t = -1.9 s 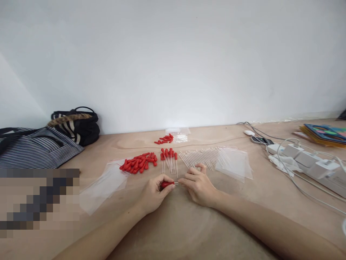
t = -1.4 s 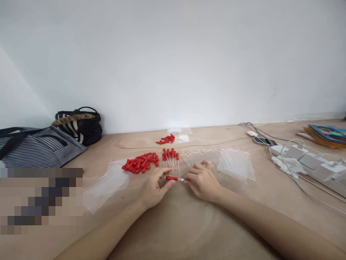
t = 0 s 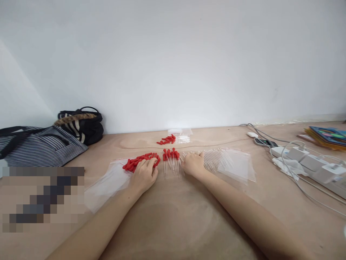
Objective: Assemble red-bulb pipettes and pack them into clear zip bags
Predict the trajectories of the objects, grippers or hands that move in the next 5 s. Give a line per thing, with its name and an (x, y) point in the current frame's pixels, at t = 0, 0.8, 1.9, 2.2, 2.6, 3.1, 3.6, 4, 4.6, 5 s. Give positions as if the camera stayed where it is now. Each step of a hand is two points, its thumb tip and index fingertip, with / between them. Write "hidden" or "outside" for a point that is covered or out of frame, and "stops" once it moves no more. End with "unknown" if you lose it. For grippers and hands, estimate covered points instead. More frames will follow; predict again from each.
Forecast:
red rubber bulb: (155, 165) (171, 186) (168, 182) (171, 185) (172, 186) (172, 184) (181, 156) stops
clear glass pipette tube: hidden (189, 182) (183, 183) (184, 184) (185, 185) (185, 185) (185, 161) (183, 167) stops
red rubber bulb: hidden hidden hidden hidden hidden hidden hidden (152, 165) (176, 190) (174, 190)
left hand: (155, 167)/(158, 163) (173, 185)/(175, 189) (174, 182)/(174, 181) (176, 185)/(176, 184) (177, 187)/(178, 186) (177, 187)/(177, 178) (154, 167)/(152, 165) (153, 164)/(154, 164) (170, 190)/(177, 195) (178, 191)/(177, 191)
right hand: (185, 162)/(186, 162) (193, 183)/(195, 182) (185, 185)/(185, 187) (187, 184)/(186, 186) (187, 183)/(186, 187) (185, 184)/(186, 186) (186, 160)/(186, 161) (187, 158)/(187, 161) (185, 160)/(189, 163) (186, 161)/(186, 162)

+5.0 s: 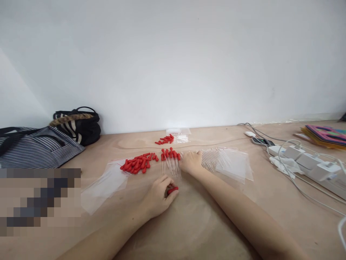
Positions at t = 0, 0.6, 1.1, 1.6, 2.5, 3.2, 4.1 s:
red rubber bulb: (172, 190) (170, 180) (168, 177) (166, 178) (166, 187) (170, 184) (181, 156)
clear glass pipette tube: hidden (187, 166) (182, 176) (179, 180) (179, 184) (183, 182) (184, 163)
left hand: (176, 191)/(175, 191) (173, 182)/(171, 178) (174, 179)/(173, 176) (173, 180)/(172, 175) (176, 189)/(176, 184) (176, 187)/(175, 185) (153, 168)/(151, 165)
right hand: (184, 161)/(185, 162) (193, 166)/(189, 166) (189, 179)/(182, 178) (185, 185)/(178, 184) (189, 187)/(178, 187) (191, 182)/(183, 185) (186, 162)/(184, 160)

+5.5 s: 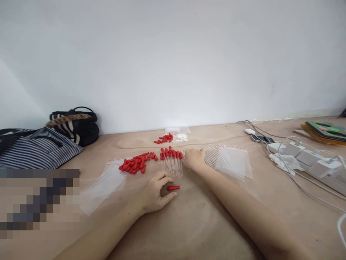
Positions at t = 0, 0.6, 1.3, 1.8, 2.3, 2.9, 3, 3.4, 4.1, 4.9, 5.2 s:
red rubber bulb: (173, 188) (168, 181) (168, 180) (168, 183) (168, 186) (167, 182) (170, 179) (181, 154) stops
clear glass pipette tube: hidden (190, 157) (181, 180) (181, 182) (181, 184) (180, 181) (182, 179) (185, 159) (183, 167) stops
clear glass pipette tube: hidden hidden hidden hidden hidden hidden hidden hidden (187, 155) (189, 170) (187, 176)
left hand: (174, 191)/(175, 188) (171, 182)/(175, 182) (174, 181)/(174, 180) (175, 184)/(176, 182) (178, 187)/(178, 185) (177, 186)/(174, 175) (174, 185)/(170, 170) (154, 168)/(152, 166) (149, 167)/(145, 165) (147, 167)/(142, 168) (152, 168)/(150, 171)
right hand: (186, 159)/(187, 159) (189, 156)/(191, 160) (186, 184)/(184, 185) (189, 184)/(183, 184) (188, 185)/(183, 187) (183, 182)/(181, 183) (184, 179)/(184, 181) (186, 158)/(185, 155) (186, 156)/(189, 161) (194, 172)/(195, 174) (191, 180)/(194, 177)

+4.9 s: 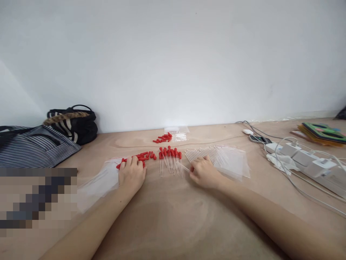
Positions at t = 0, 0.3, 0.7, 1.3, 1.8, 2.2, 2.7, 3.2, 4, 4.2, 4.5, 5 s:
red rubber bulb: (144, 165) (150, 166) (172, 186) (168, 177) (167, 178) (167, 180) (169, 184) (169, 182) (179, 164) (186, 155) (182, 154) (182, 155)
clear glass pipette tube: (187, 169) (185, 175) (185, 175) (181, 178) (180, 178) (180, 180) (181, 182) (183, 181) (189, 168) (191, 161) (189, 162) (185, 165)
red rubber bulb: hidden hidden hidden hidden hidden hidden hidden hidden hidden hidden (141, 164) (162, 174)
left hand: (145, 166)/(141, 167) (151, 168)/(149, 170) (173, 186)/(175, 185) (172, 180)/(172, 178) (172, 179)/(172, 177) (173, 181)/(174, 179) (175, 186)/(176, 184) (175, 185)/(175, 183) (165, 175)/(164, 167) (150, 164)/(149, 162) (145, 164)/(143, 165) (163, 175)/(163, 175)
right hand: (192, 172)/(193, 173) (189, 179)/(192, 177) (188, 175)/(191, 177) (187, 181)/(183, 181) (187, 183)/(178, 180) (184, 182)/(180, 183) (185, 182)/(180, 185) (184, 180)/(182, 183) (189, 169)/(187, 170) (192, 162)/(190, 158) (185, 161)/(184, 156) (193, 160)/(193, 161)

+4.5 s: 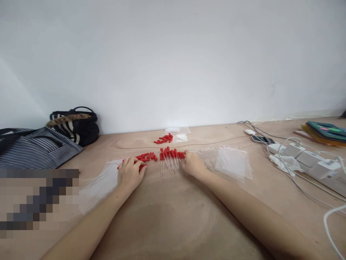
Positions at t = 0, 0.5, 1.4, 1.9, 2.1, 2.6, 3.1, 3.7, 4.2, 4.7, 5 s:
red rubber bulb: (142, 165) (163, 175) (168, 180) (169, 177) (168, 177) (166, 181) (167, 184) (166, 186) (181, 157) stops
clear glass pipette tube: hidden hidden (190, 161) (184, 175) (181, 177) (180, 180) (180, 181) (179, 183) (189, 162) (185, 163) (185, 165)
left hand: (146, 165)/(144, 166) (164, 176)/(164, 176) (170, 183)/(174, 180) (172, 179)/(173, 178) (172, 179)/(174, 178) (174, 182)/(174, 180) (175, 186)/(176, 183) (177, 187)/(173, 185) (156, 169)/(155, 165) (145, 162)/(146, 159) (145, 162)/(147, 161)
right hand: (186, 162)/(185, 156) (194, 161)/(194, 162) (189, 161)/(187, 160) (188, 177)/(185, 180) (185, 179)/(182, 181) (185, 183)/(179, 183) (185, 182)/(178, 184) (183, 183)/(177, 185) (192, 166)/(185, 162) (187, 160)/(186, 157) (188, 158)/(189, 160)

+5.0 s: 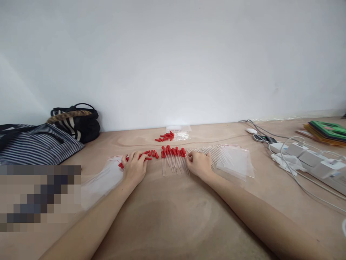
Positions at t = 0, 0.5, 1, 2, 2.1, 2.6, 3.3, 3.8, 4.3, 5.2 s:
red rubber bulb: hidden (176, 183) (172, 182) (166, 176) (166, 176) (169, 183) (167, 184) (171, 174) (186, 152) (186, 152)
clear glass pipette tube: hidden hidden (192, 151) (180, 177) (181, 178) (183, 180) (182, 181) (184, 174) (190, 158) (187, 164)
red rubber bulb: hidden hidden hidden hidden hidden hidden hidden hidden (142, 163) (163, 169)
left hand: (146, 159)/(148, 159) (173, 182)/(178, 181) (174, 183)/(176, 184) (173, 175)/(174, 172) (173, 176)/(174, 173) (176, 184)/(178, 179) (178, 185)/(178, 181) (173, 183)/(169, 163) (145, 163)/(144, 161) (159, 172)/(160, 171)
right hand: (189, 156)/(190, 158) (190, 154)/(193, 157) (192, 152)/(194, 155) (183, 181)/(181, 184) (184, 182)/(181, 184) (191, 180)/(185, 183) (188, 181)/(182, 184) (189, 174)/(187, 176) (192, 158)/(191, 159) (193, 157)/(194, 160)

